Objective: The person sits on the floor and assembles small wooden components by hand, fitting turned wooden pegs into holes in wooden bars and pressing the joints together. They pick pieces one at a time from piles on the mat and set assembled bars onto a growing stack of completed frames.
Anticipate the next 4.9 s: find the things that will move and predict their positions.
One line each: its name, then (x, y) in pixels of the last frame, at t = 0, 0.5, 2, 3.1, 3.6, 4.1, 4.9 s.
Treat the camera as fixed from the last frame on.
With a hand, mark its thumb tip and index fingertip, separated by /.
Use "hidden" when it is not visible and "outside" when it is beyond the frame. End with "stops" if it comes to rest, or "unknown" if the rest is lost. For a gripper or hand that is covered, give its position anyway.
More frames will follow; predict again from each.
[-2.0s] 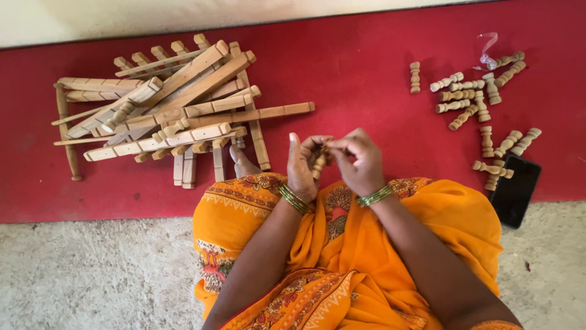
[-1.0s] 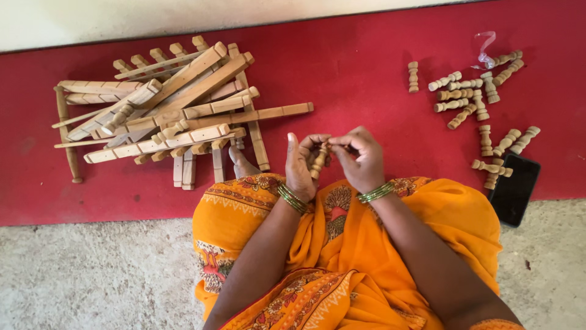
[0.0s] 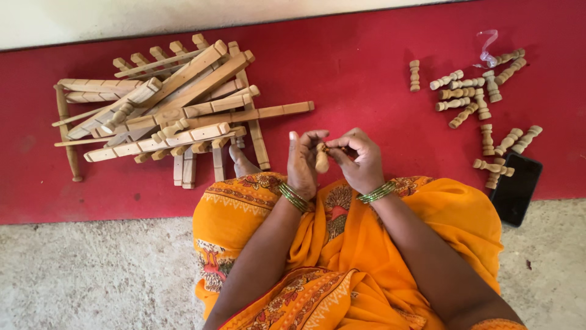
small turned wooden peg: (321, 158) (311, 166) (312, 148) (318, 152) stops
small dark red-orange rag: (330, 149) (332, 148) hidden hidden (335, 164) stops
left hand: (288, 132)/(321, 134) (305, 144)/(303, 129) (288, 131)/(319, 131) (302, 130)/(327, 132) (295, 133)/(325, 136) stops
right hand: (329, 149)/(332, 146) (333, 147)/(333, 141) (317, 159)/(319, 159) (329, 150)/(328, 150) (318, 173)/(319, 171) (319, 166)/(319, 167) (318, 172)/(320, 170)

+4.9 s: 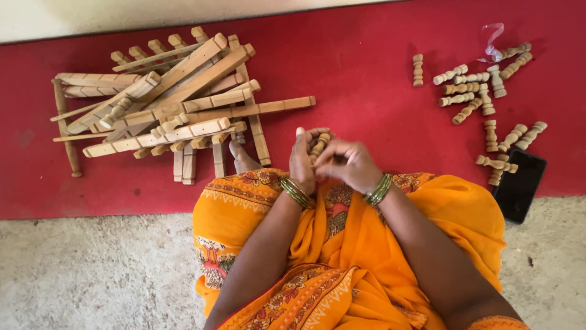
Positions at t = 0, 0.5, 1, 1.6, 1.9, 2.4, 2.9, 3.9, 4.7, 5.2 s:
small turned wooden peg: (319, 147) (323, 140) (312, 144) (319, 149) (313, 146) (318, 158) (312, 147) (330, 145) (305, 141) (215, 100)
small dark red-orange rag: (337, 159) (348, 130) (321, 164) (334, 145) (329, 160) (329, 159) (341, 139) (340, 144) (398, 100) (440, 122)
left hand: (298, 130)/(327, 131) (327, 137)/(325, 121) (304, 126)/(315, 121) (285, 124)/(324, 129) (280, 129)/(316, 131) (317, 130)/(328, 129) (306, 123)/(315, 120) (322, 128)/(334, 143) (298, 124)/(307, 128) (207, 85)/(188, 81)
right hand: (319, 168)/(321, 166) (350, 125)/(353, 119) (315, 174)/(317, 170) (329, 144)/(329, 139) (316, 165)/(317, 164) (322, 156)/(322, 155) (345, 132)/(349, 128) (338, 138)/(337, 136) (403, 87)/(403, 83) (451, 109)/(455, 103)

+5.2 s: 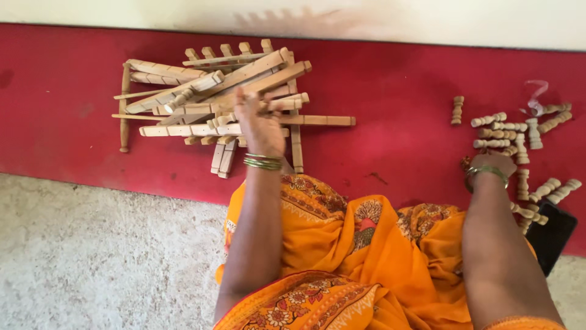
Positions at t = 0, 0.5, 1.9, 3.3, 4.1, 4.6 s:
small turned wooden peg: (262, 106) (254, 96) stops
small turned wooden peg: (502, 156) (429, 109) (363, 153) (362, 156) (366, 156) (363, 176)
small dark red-orange rag: (468, 165) (414, 133) (358, 160) (374, 151) (383, 156) (364, 192)
left hand: (258, 91)/(239, 86) (315, 108)/(319, 103) (355, 157)/(356, 143) (366, 159)/(365, 153) (361, 158)/(362, 139) (331, 155)/(368, 157)
right hand: (481, 154)/(485, 149) (417, 127)/(412, 118) (365, 157)/(358, 147) (382, 152)/(385, 144) (386, 159)/(387, 150) (364, 198)/(363, 186)

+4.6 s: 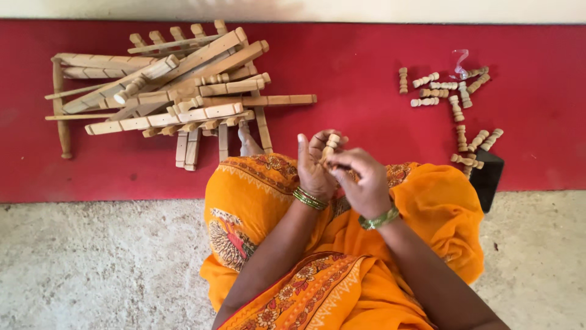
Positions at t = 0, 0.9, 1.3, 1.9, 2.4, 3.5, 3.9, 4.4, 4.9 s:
small turned wooden peg: (330, 149) (342, 153) (347, 155) (343, 153) (342, 152) (342, 151) (347, 153) stops
small dark red-orange rag: (332, 165) (350, 152) (358, 144) (359, 143) (354, 150) (346, 175) (359, 157) stops
left hand: (297, 136)/(331, 134) (310, 134)/(347, 134) (317, 134)/(351, 136) (313, 133)/(348, 133) (313, 136)/(347, 135) (310, 133)/(347, 134) (315, 134)/(352, 138) stops
right hand: (334, 171)/(331, 159) (353, 154)/(348, 145) (360, 141)/(355, 134) (364, 144)/(360, 134) (355, 159)/(352, 141) (344, 176)/(343, 166) (358, 157)/(355, 148) (358, 154)/(354, 147) (360, 152)/(358, 146)

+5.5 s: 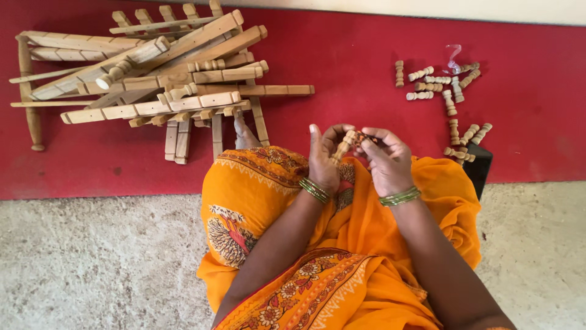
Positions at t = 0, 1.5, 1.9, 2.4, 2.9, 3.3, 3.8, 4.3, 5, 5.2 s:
small turned wooden peg: (343, 147) (348, 146) (357, 153) (353, 151) (341, 140) (338, 144) (328, 142) (331, 143) (340, 145) (332, 135)
small dark red-orange rag: (363, 141) (356, 155) (373, 136) (373, 132) (390, 137) (353, 161) (340, 168) (340, 173) (358, 132) (380, 117)
left hand: (309, 126)/(350, 129) (321, 126)/(358, 130) (335, 131)/(368, 137) (337, 131)/(361, 136) (342, 133)/(346, 126) (333, 129)/(341, 122) (322, 128)/(333, 124) (324, 127)/(337, 124) (331, 129)/(345, 127) (328, 127)/(337, 122)
right hand: (364, 142)/(366, 133) (358, 152)/(356, 146) (371, 136)/(372, 130) (372, 132)/(373, 124) (393, 138)/(395, 128) (354, 160)/(355, 152) (335, 168)/(332, 163) (337, 174)/(340, 162) (354, 135)/(361, 124) (379, 121)/(386, 106)

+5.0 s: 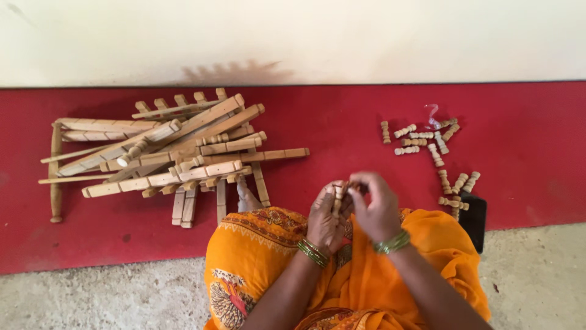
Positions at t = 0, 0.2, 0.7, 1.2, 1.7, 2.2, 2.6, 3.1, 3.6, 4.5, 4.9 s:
small turned wooden peg: (338, 200) (329, 191) (332, 203) (321, 204) (319, 210) (322, 211) (327, 214) (311, 210) stops
small dark red-orange rag: (353, 187) (372, 173) (341, 223) (334, 224) (327, 224) (330, 224) (356, 185) (329, 201) (325, 201) (326, 200) (341, 180)
left hand: (328, 185)/(341, 183) (325, 183)/(333, 179) (325, 189)/(335, 185) (313, 191)/(322, 190) (306, 197)/(323, 195) (293, 194)/(320, 195) (324, 199)/(325, 196) (303, 196)/(314, 202) (304, 198)/(312, 207) (308, 200)/(317, 209) (309, 202)/(313, 193)
right hand: (350, 190)/(355, 179) (372, 177)/(377, 162) (341, 225)/(343, 218) (331, 232)/(329, 224) (327, 226)/(328, 218) (326, 225)/(329, 217) (353, 182)/(359, 173) (328, 201)/(325, 189) (324, 204)/(319, 199) (324, 202)/(320, 197) (341, 181)/(340, 174)

